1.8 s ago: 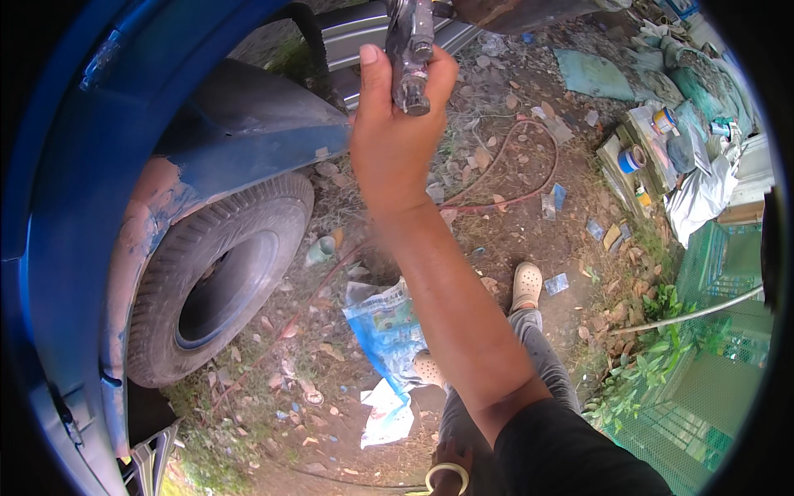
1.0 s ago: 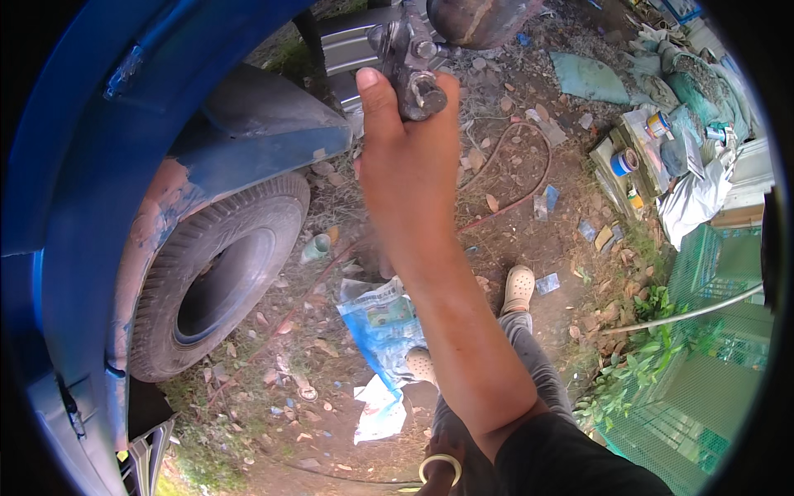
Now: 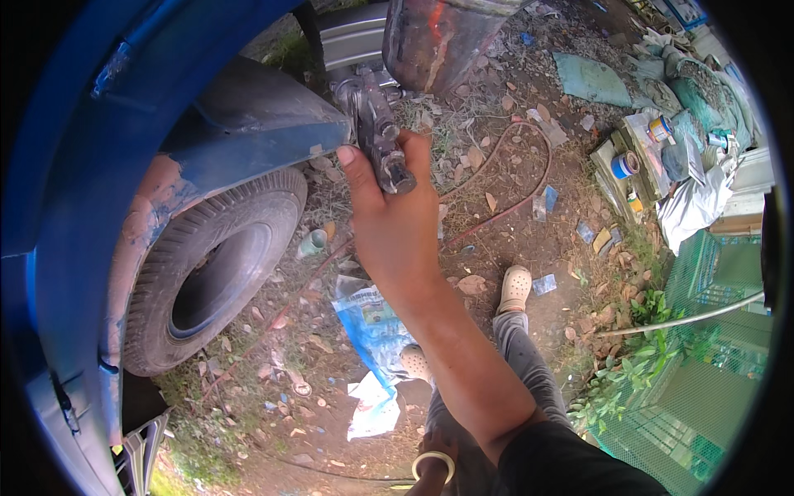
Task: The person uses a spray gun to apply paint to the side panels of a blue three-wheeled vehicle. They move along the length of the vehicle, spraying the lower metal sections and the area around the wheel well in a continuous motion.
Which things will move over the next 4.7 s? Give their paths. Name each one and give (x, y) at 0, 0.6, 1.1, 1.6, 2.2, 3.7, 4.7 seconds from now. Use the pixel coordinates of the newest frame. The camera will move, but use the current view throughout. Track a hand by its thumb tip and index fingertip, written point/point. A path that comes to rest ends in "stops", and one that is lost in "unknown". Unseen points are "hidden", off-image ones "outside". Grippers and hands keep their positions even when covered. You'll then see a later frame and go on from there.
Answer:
metal spray gun with paint cup: (382, 105) (414, 112) (437, 112) (419, 106) (400, 105) (391, 149) (425, 153)
right hand: (349, 151)/(383, 143) (377, 154)/(406, 149) (404, 147)/(429, 141) (388, 138)/(409, 134) (369, 130)/(390, 134) (365, 186)/(385, 170) (401, 172)/(412, 173)

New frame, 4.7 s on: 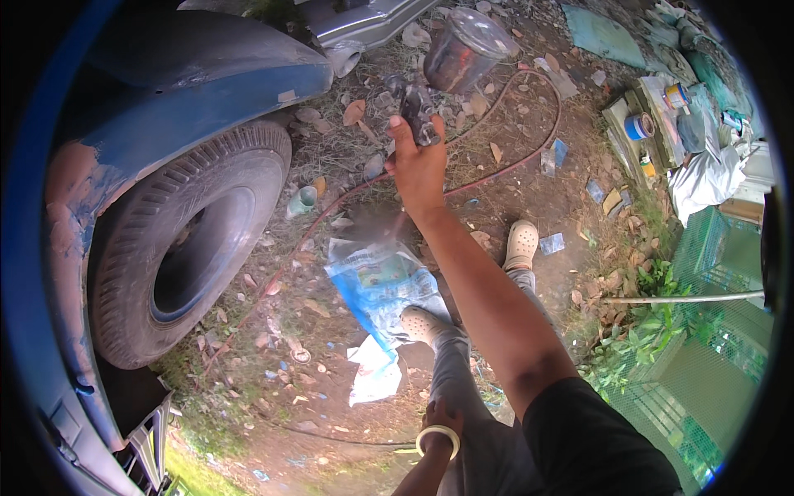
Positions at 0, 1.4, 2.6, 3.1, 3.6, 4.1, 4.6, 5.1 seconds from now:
metal spray gun with paint cup: (424, 94) (461, 19) (673, 173) (741, 219) hidden hidden hidden hidden
red air hose: (491, 177) (491, 177) (491, 177) (673, 227) (680, 396) (714, 367) (756, 204) hidden
left hand: (458, 411)/(440, 398) (460, 405)/(441, 392) (571, 330)/(560, 318) (632, 399)/(630, 384) unknown
right hand: (395, 117)/(409, 118) (433, 36)/(447, 45) (674, 212)/(668, 185) (735, 263)/(730, 229) unknown

